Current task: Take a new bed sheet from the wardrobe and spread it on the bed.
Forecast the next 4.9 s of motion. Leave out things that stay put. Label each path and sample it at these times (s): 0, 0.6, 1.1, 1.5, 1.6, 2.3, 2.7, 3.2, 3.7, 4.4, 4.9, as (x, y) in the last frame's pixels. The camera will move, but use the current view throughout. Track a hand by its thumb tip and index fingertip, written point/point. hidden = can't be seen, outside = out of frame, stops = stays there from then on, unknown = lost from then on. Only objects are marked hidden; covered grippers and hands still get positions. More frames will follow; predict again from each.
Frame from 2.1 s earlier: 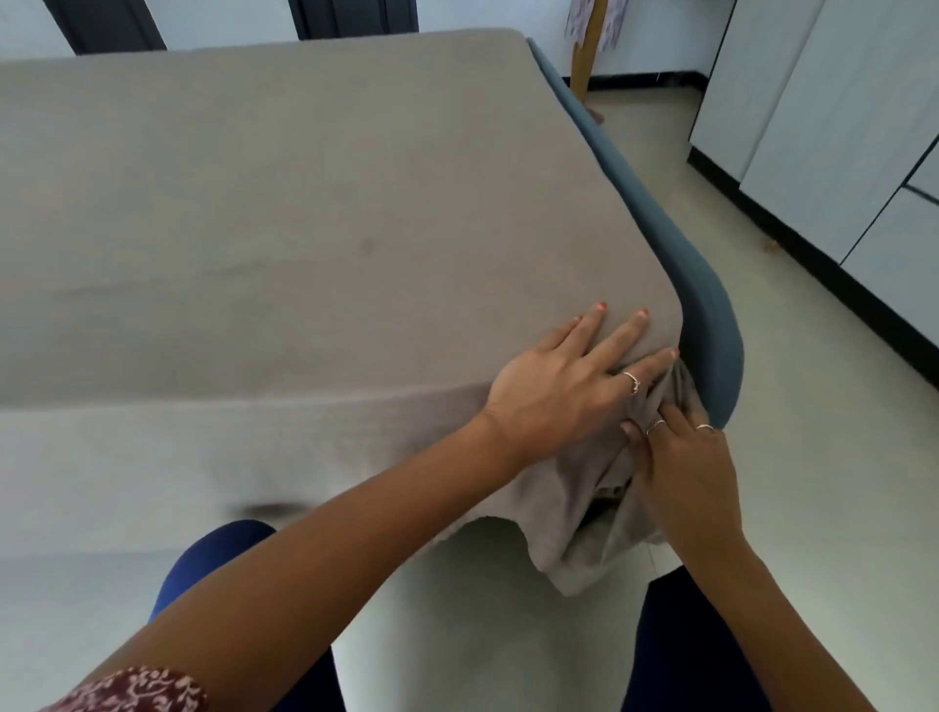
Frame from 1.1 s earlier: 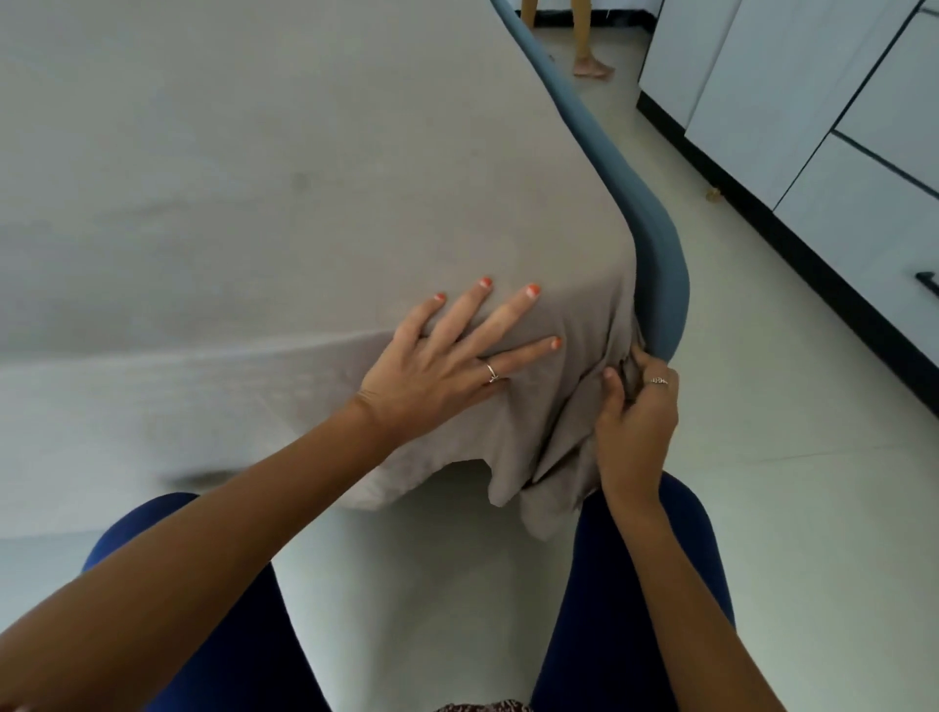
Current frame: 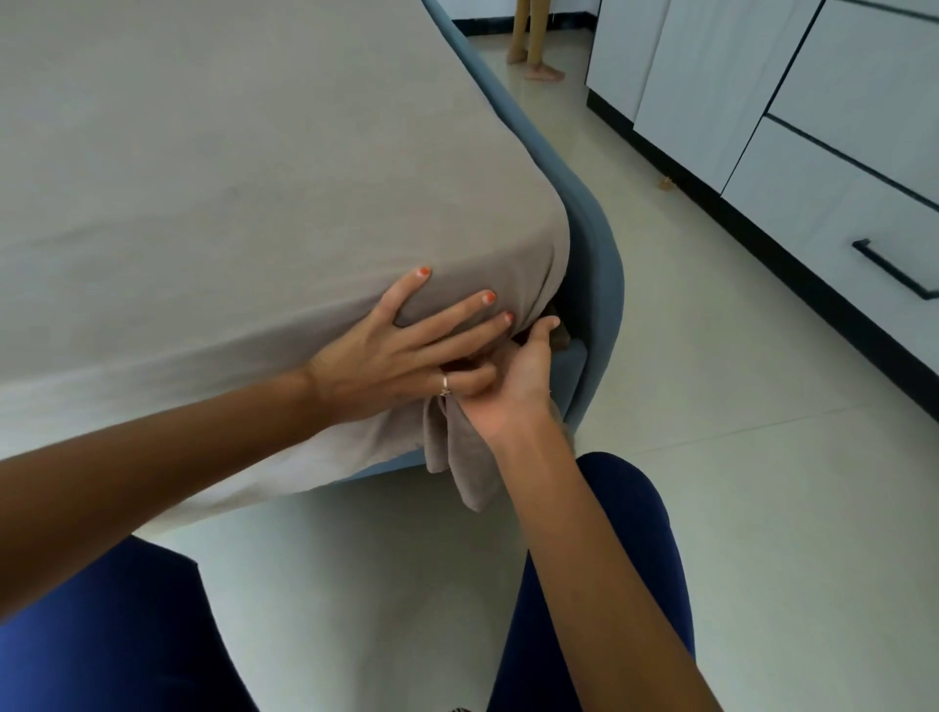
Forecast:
taupe bed sheet: (271, 220) (240, 246) (207, 303) (168, 285) (171, 279) (130, 274) (136, 310) (122, 300) (147, 270) (84, 245) outside
left hand: (443, 344)/(490, 336) (455, 367)/(495, 334) (337, 447)/(370, 468) (314, 392)/(296, 375) (299, 382)/(286, 349) (277, 424)/(281, 416) (234, 433)/(239, 437) (126, 405)/(153, 384) outside/(92, 316) (12, 433)/(74, 444) outside/(15, 504)
right hand: (546, 306)/(466, 292) (424, 431)/(458, 405) (462, 390)/(460, 370) (509, 315)/(432, 291) (513, 304)/(439, 273) (361, 485)/(354, 462) (317, 462)/(316, 411) (241, 416)/(307, 380) (298, 460)/(297, 395) (378, 404)/(401, 364) (261, 516)/(253, 486)

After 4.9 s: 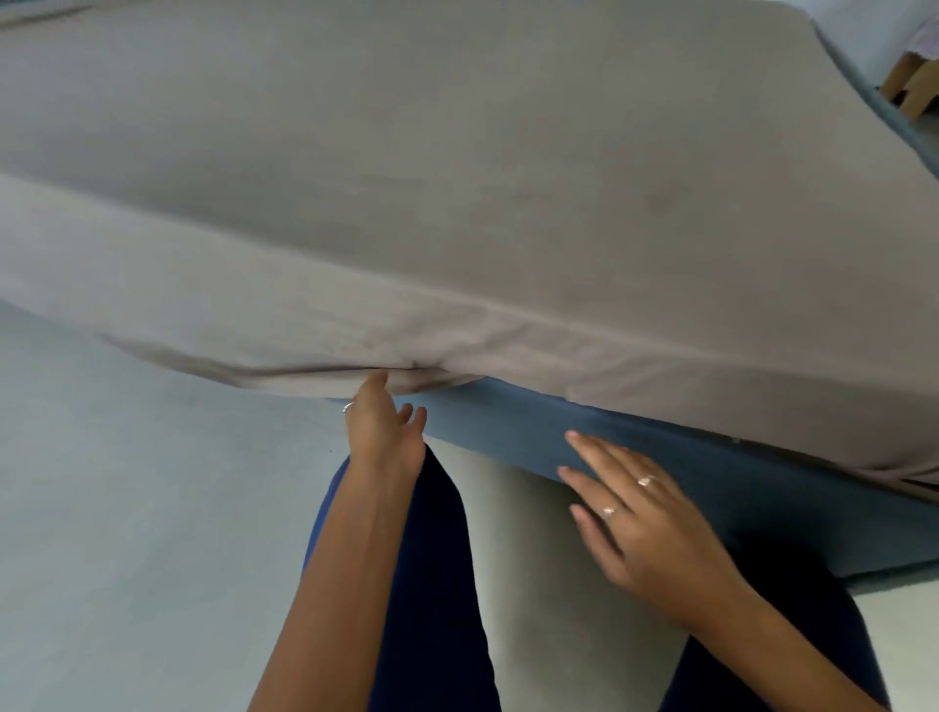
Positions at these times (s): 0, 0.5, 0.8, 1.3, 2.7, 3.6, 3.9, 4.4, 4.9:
taupe bed sheet: (469, 206) (409, 200) (385, 197) (372, 198) (320, 193) (298, 183) (285, 177) (280, 168) (295, 186)
left hand: (396, 375)/(388, 377) (366, 323)/(407, 335) (303, 296)/(401, 307) (310, 252)/(394, 285) (236, 243)/(313, 244) (192, 295)/(209, 295) (203, 316)/(186, 313) (201, 314)/(225, 322) (218, 296)/(222, 287)
right hand: (579, 500)/(569, 467) (442, 428)/(434, 385) (439, 429)/(437, 400) (414, 402)/(428, 346) (381, 478)/(372, 465) (313, 300)/(297, 212) (309, 296)/(305, 221) (249, 266)/(299, 234) (274, 223)/(289, 225)

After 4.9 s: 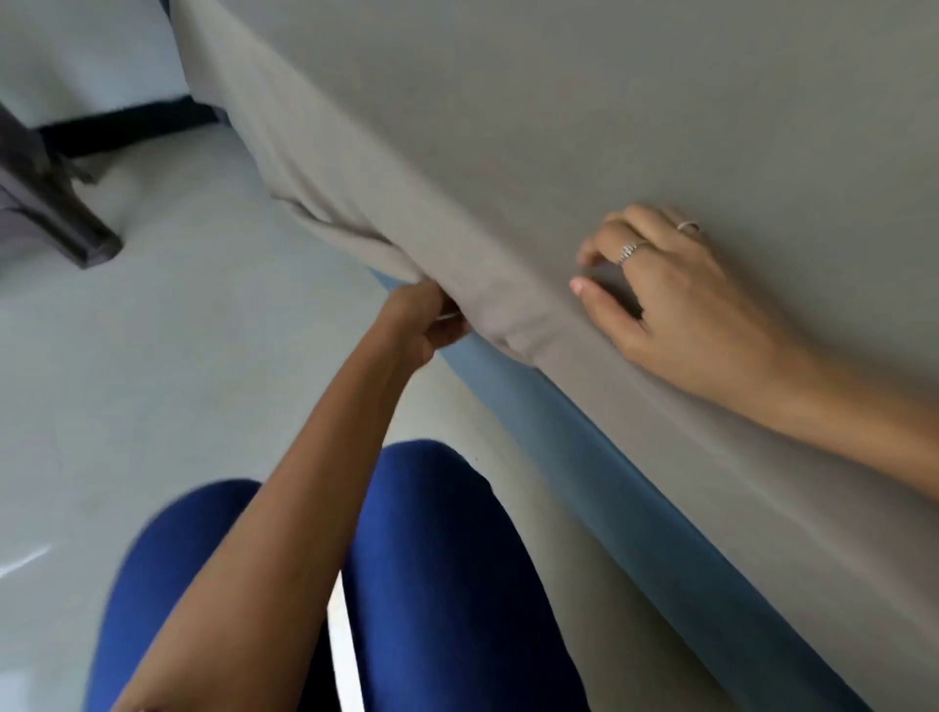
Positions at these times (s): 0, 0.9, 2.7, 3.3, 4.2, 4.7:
taupe bed sheet: (602, 191) (519, 154) (574, 178) (553, 160) (565, 150) (482, 91)
left hand: (454, 291)/(463, 287) (440, 278)/(459, 277) (400, 161)/(474, 197) (415, 163)/(466, 226) (391, 147)/(440, 203) (359, 247)/(375, 256)
right hand: (580, 271)/(590, 267) (575, 272)/(556, 248) (573, 335)/(561, 264) (559, 343)/(536, 312) (529, 355)/(501, 356) (398, 318)/(382, 323)

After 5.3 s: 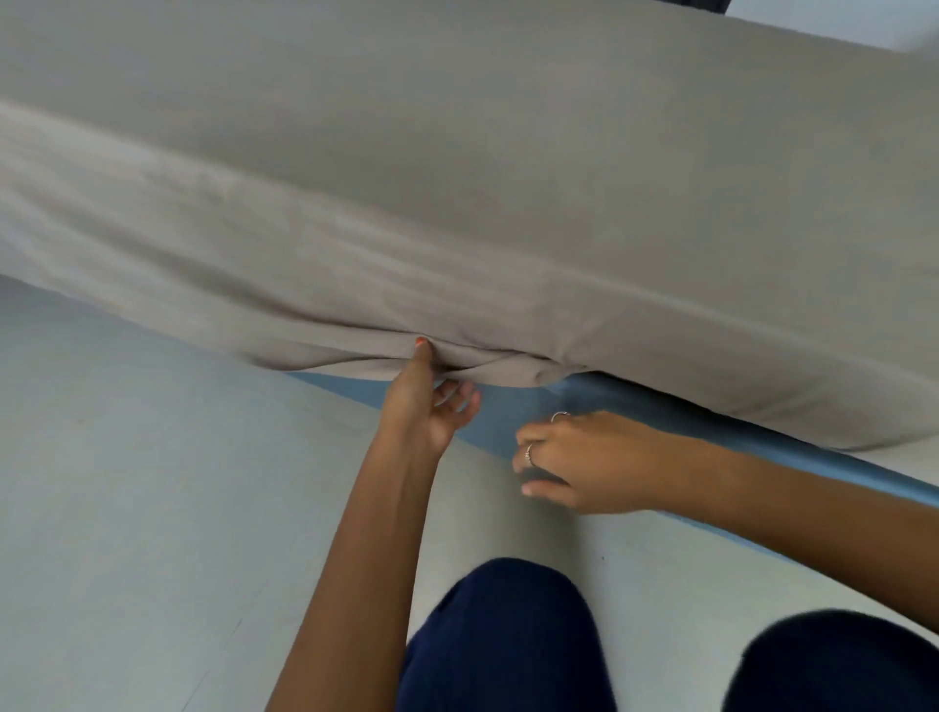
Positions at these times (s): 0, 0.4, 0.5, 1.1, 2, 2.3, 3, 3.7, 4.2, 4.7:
taupe bed sheet: (484, 198) (453, 184) (438, 175) (452, 165) (531, 169) (570, 184) (596, 178) (454, 152) (299, 116) (239, 69)
left hand: (435, 338)/(453, 358) (413, 305)/(423, 307) (401, 290)/(423, 300) (356, 168)/(421, 245) (389, 242)/(418, 281) (385, 229)/(421, 269) (337, 181)/(403, 236) (306, 202)/(278, 147) (288, 239)/(273, 168) (279, 232)/(276, 168)
right hand: (516, 477)/(512, 457) (499, 420)/(485, 352) (485, 435)/(485, 347) (423, 387)/(460, 340) (432, 361)/(480, 333) (443, 346)/(473, 314) (431, 398)/(408, 344) (315, 368)/(313, 348) (307, 338)/(296, 291) (238, 150)/(294, 118)

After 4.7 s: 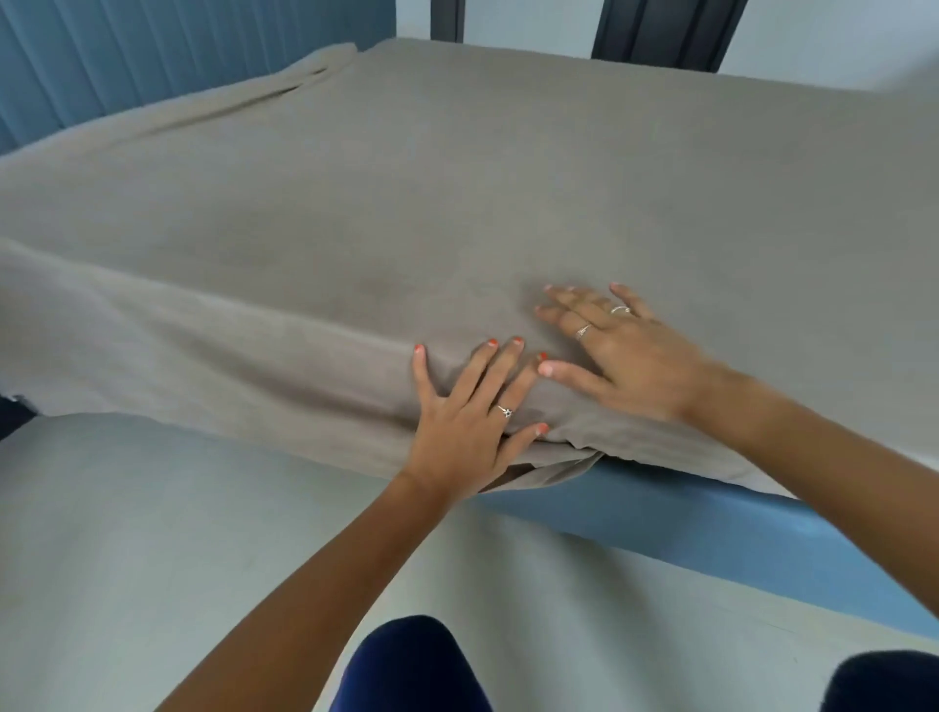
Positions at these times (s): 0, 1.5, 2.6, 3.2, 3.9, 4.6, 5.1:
taupe bed sheet: (469, 257) (499, 236) (541, 283) (567, 272) (564, 256) (462, 233) (391, 232)
left hand: (538, 412)/(527, 351) (503, 376)/(514, 336) (449, 393)/(460, 405) (406, 333)/(462, 326) (394, 332)/(388, 386) (300, 306)/(362, 312) (300, 327)/(326, 387)
right hand: (542, 365)/(540, 305) (454, 464)/(506, 400) (530, 437)/(542, 441) (629, 397)/(562, 344) (651, 418)/(580, 373) (447, 460)/(434, 454) (391, 384)/(398, 376)

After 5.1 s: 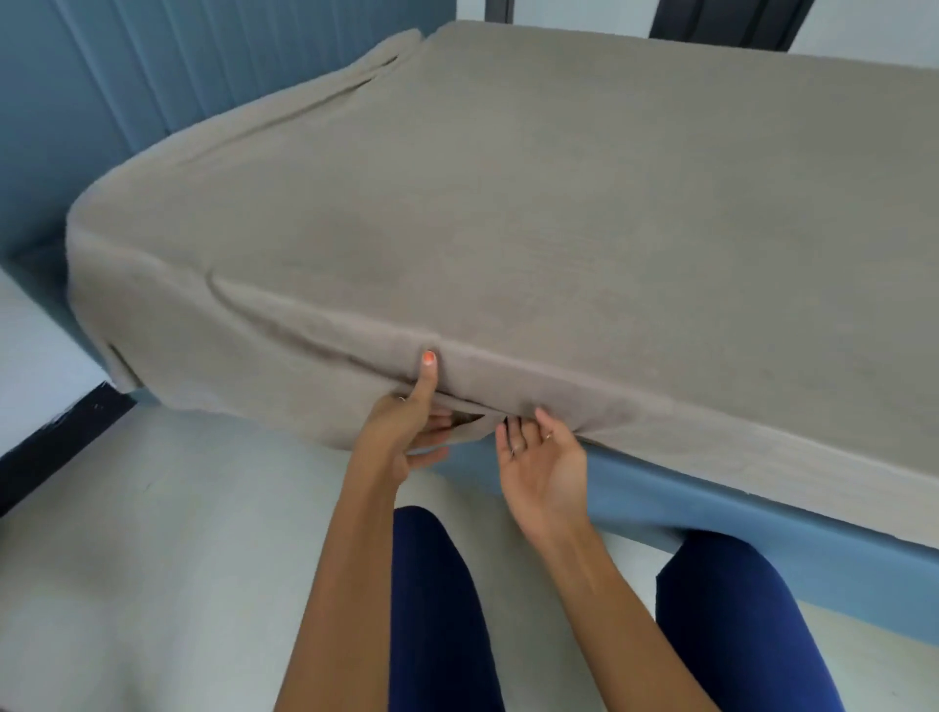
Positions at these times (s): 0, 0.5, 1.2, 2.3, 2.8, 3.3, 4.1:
taupe bed sheet: (528, 257) (480, 253) (474, 249) (438, 234) (407, 237) (384, 206) (330, 174)
left hand: (434, 351)/(449, 407) (352, 331)/(420, 327) (318, 319)/(397, 320) (375, 393)/(376, 378) (296, 356)/(368, 359) (320, 365)/(361, 376) (321, 395)/(336, 402)
right hand: (525, 412)/(530, 404) (520, 380)/(527, 346) (410, 450)/(426, 388) (381, 357)/(370, 316) (396, 369)/(370, 309) (394, 360)/(381, 313) (374, 337)/(376, 315)

